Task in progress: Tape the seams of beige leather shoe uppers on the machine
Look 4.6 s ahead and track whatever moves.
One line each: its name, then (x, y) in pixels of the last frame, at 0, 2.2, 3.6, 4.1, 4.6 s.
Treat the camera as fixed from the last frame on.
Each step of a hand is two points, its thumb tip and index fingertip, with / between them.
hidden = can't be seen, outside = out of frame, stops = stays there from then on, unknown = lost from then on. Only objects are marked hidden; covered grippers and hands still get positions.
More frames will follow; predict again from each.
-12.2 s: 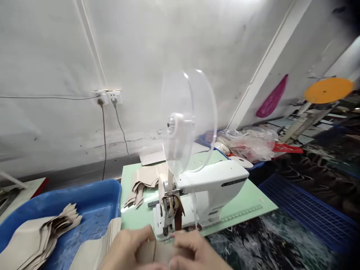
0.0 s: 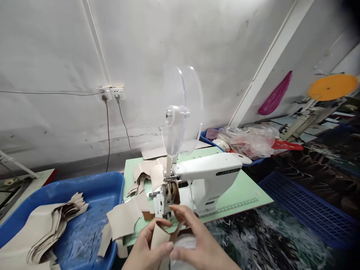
beige leather shoe upper: (158, 177) (158, 161) (150, 162) (150, 167) (150, 167)
beige leather shoe upper: (163, 240) (163, 181) stops
beige leather shoe upper: (126, 218) (126, 218) (126, 218) (131, 226) (135, 223)
left hand: (174, 242)/(169, 226) (160, 152)/(160, 154) (130, 163)/(134, 164) (119, 213)/(118, 212) (124, 224)/(134, 217)

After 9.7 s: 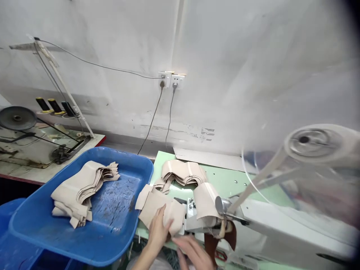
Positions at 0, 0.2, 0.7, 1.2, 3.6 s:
beige leather shoe upper: (206, 201) (206, 201) (206, 201) (206, 201) (210, 158)
beige leather shoe upper: (163, 210) (157, 210) (171, 230) outside (208, 199)
beige leather shoe upper: hidden hidden (157, 199) (172, 204) (172, 204)
left hand: (168, 217)/(163, 205) (146, 196)/(148, 193) (143, 190)/(141, 189) outside/(199, 261) (219, 160)/(214, 161)
right hand: (176, 240)/(170, 232) (163, 214)/(159, 200) unknown

